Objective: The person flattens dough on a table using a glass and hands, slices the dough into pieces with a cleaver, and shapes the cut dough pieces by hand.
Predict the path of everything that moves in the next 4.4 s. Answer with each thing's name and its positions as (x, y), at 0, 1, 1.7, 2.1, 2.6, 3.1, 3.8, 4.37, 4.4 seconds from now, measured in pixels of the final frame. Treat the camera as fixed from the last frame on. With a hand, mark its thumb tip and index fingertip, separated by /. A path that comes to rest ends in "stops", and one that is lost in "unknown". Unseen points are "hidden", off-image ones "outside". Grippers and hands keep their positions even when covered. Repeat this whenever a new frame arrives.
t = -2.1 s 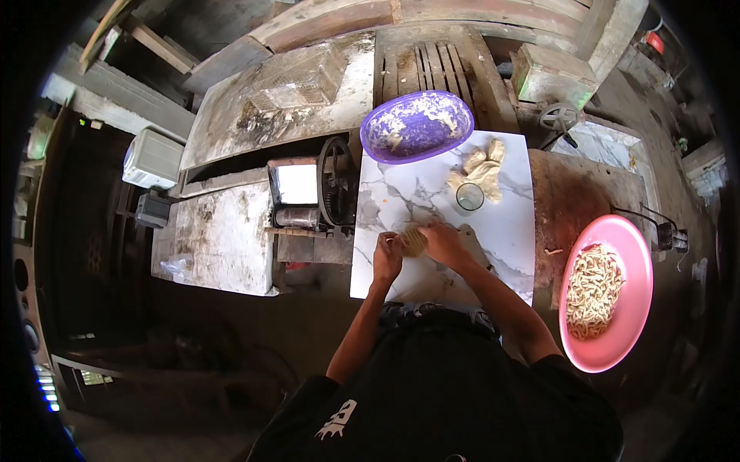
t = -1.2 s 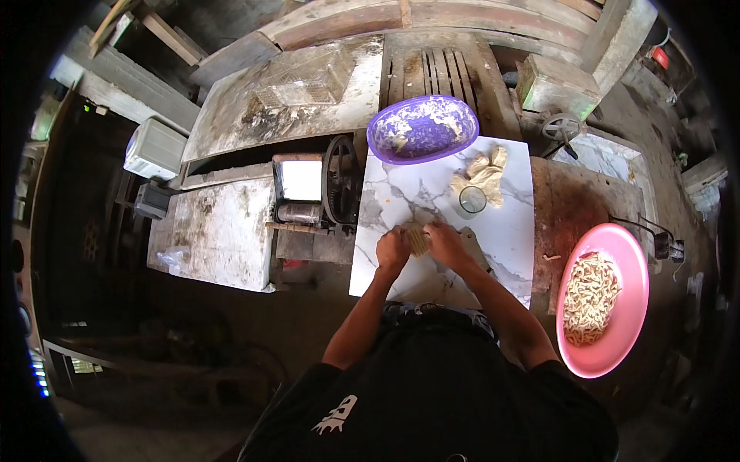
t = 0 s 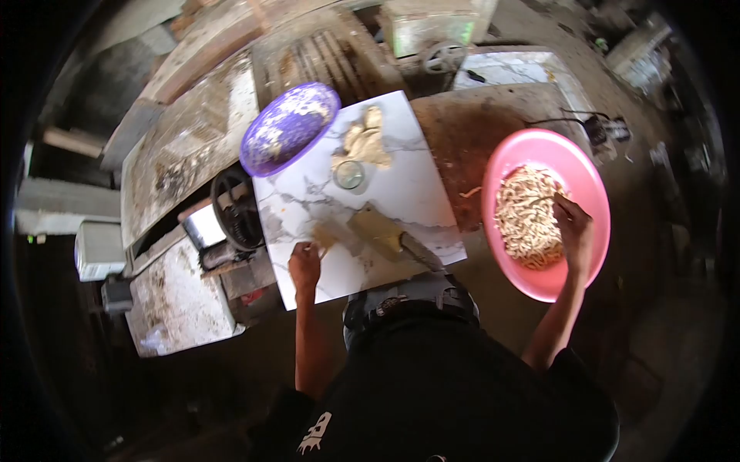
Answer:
left hand: (314, 243)/(310, 244) (518, 223)/(521, 213) (516, 211)/(515, 198) (510, 204)/(512, 195) (472, 213)/(466, 208) (307, 247)/(305, 246) (311, 228)/(308, 226) (313, 236)/(311, 223) (314, 237)/(312, 223)
right hand: (558, 208)/(556, 195) (565, 230)/(563, 226) (564, 232)/(565, 230) (566, 237)/(566, 237) (559, 234)/(558, 234) (349, 238)/(342, 228) (318, 227)/(320, 222) (350, 250)/(351, 240) (356, 252)/(357, 243)

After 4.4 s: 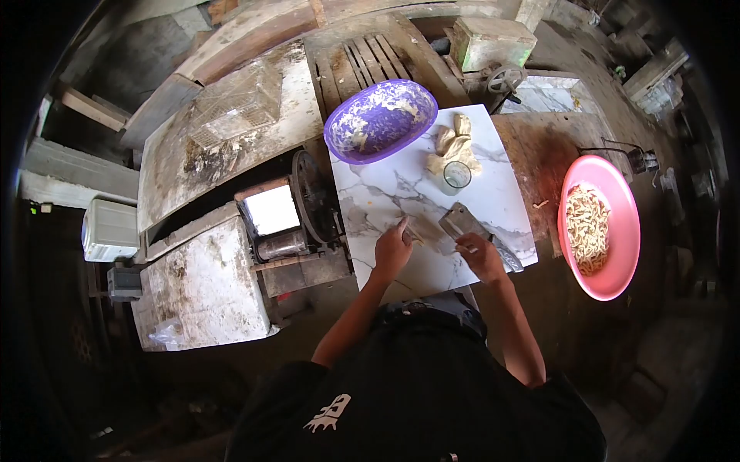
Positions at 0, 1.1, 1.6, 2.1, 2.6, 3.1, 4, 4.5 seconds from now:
clear drinking glass: (456, 177) (456, 177) (456, 177) (456, 177) (456, 177) (456, 177) (464, 178) (492, 180)
bunch of thin dough strips: (413, 236) (414, 244) (415, 250) (483, 261) (520, 262) (554, 262) hidden hidden
left hand: (408, 233)/(405, 218) (410, 247)/(405, 241) (425, 253)/(419, 249) (489, 263)/(486, 254) (532, 265)/(530, 259) (556, 261)/(553, 256) (480, 186)/(455, 164) (503, 202)/(474, 168)
right hand: (458, 249)/(458, 241) (605, 226)/(607, 224) (539, 230)/(536, 220) (496, 273)/(487, 259) (602, 243)/(613, 225) (562, 270)/(557, 261) (603, 237)/(602, 232) (561, 235)/(559, 227)

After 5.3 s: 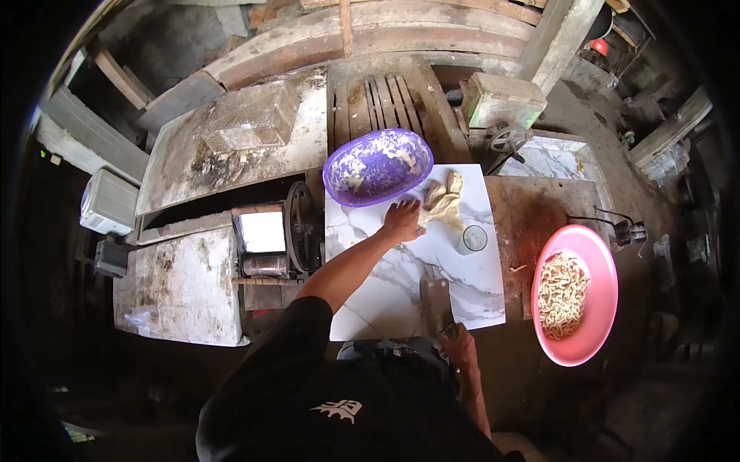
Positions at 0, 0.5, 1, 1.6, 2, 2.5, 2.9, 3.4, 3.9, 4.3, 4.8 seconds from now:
metal cleaver: (438, 310) (429, 314) (436, 299) (436, 265) (418, 258) (420, 254) (421, 252) (417, 256) (420, 276) (419, 271) (413, 245)
larger lump of dough: (425, 216) (426, 219) (414, 264) (416, 257) (412, 258) stops
left hand: (422, 233)/(418, 201) (421, 233)/(412, 227) (413, 274)/(407, 261) (413, 264)/(411, 250) (409, 263)/(410, 253) (410, 264)/(410, 254) (408, 264)/(409, 254) (411, 264)/(413, 251) (411, 262)/(411, 253) stops
right hand: (439, 337)/(450, 332) (427, 341)/(438, 341) (438, 324)/(447, 325) (437, 295)/(444, 292) (419, 283)/(427, 281) (419, 282)/(428, 275) (422, 279)/(429, 275) (420, 280)/(427, 275) (422, 302)/(431, 299) (421, 299)/(429, 294) (415, 269)/(424, 265)

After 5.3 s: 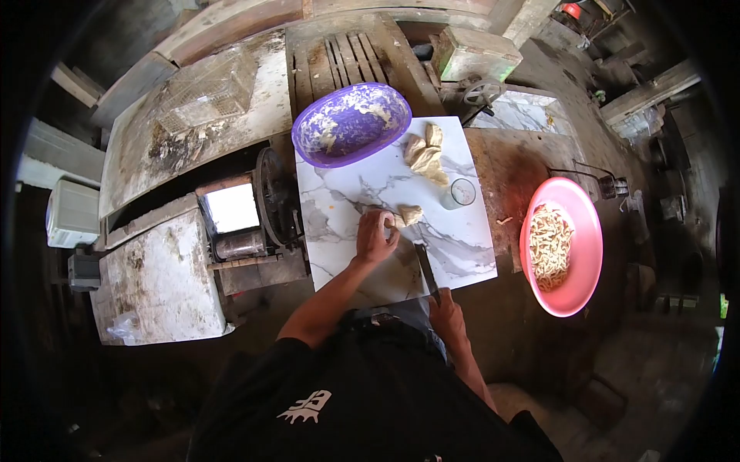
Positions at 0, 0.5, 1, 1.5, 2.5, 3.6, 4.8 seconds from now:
metal cleaver: (427, 271) (450, 271) (458, 247) (456, 241) (465, 247) stops
larger lump of dough: (395, 221) (396, 225) (383, 243) (384, 262) (446, 286) hidden hidden
left hand: (394, 229)/(391, 218) (403, 228)/(399, 218) (390, 246)/(387, 237) (391, 271)/(377, 256) (422, 270)/(441, 285) (432, 267)/(443, 261) (347, 274)/(347, 237)
right hand: (431, 298)/(439, 294) (456, 289)/(462, 294) (470, 264)/(478, 258) (471, 260)/(481, 246) (461, 287)/(458, 275) (446, 268)/(434, 266) (404, 328)/(376, 285)

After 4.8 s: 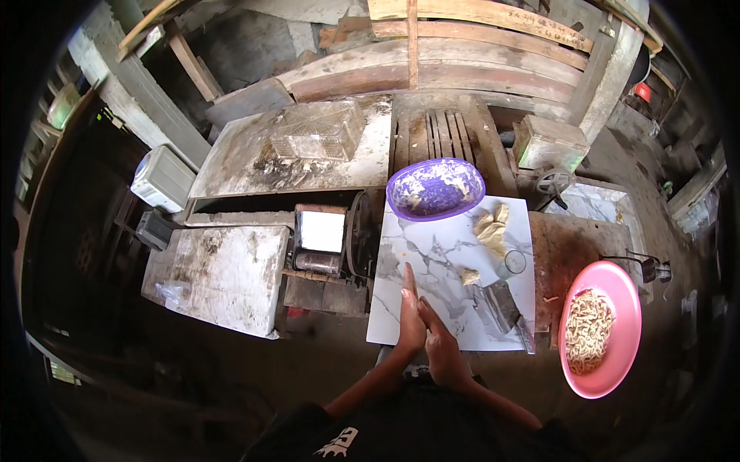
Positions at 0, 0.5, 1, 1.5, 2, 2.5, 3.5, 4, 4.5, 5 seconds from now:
larger lump of dough: hidden (467, 318) (480, 312) (457, 310) (451, 310) (457, 312) (468, 301) (473, 297) (454, 311) (454, 315)
left hand: (403, 288)/(411, 267) (450, 333)/(462, 291) (483, 325)/(477, 288) (442, 285)/(451, 313) (425, 282)/(451, 301) (439, 304)/(472, 273) (443, 273)/(472, 271) (456, 298)/(460, 287) (438, 293)/(454, 292) (427, 288)/(462, 302)
right hand: (435, 333)/(423, 303) (477, 293)/(475, 261) (508, 268)/(499, 249) (458, 314)/(456, 291) (448, 322)/(453, 310) (461, 299)/(455, 312) (462, 316)/(456, 294) (466, 305)/(469, 289) (449, 320)/(463, 292) (443, 329)/(461, 297)

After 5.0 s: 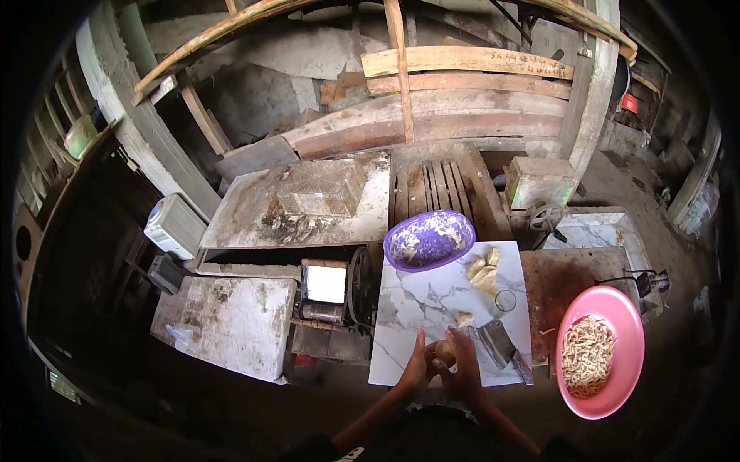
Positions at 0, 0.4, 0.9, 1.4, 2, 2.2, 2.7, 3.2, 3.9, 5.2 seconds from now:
larger lump of dough: (443, 352) (453, 353) (450, 348) (434, 354) (456, 348) (457, 346) (435, 348) hidden hidden (455, 348)
left hand: (417, 330)/(452, 341) (425, 330)/(458, 339) (438, 334)/(454, 335) (427, 329)/(443, 337) (441, 333)/(454, 333) (443, 333)/(454, 330) (430, 333)/(441, 334) (417, 327)/(445, 334) (436, 333)/(455, 341) (446, 351)/(449, 367)
right hand: (433, 365)/(448, 336) (445, 365)/(455, 344) (445, 353)/(453, 338) (428, 370)/(439, 342) (452, 355)/(459, 340) (455, 352)/(461, 338) (435, 362)/(438, 340) (436, 362)/(436, 339) (444, 356)/(442, 344) (449, 343)/(451, 344)

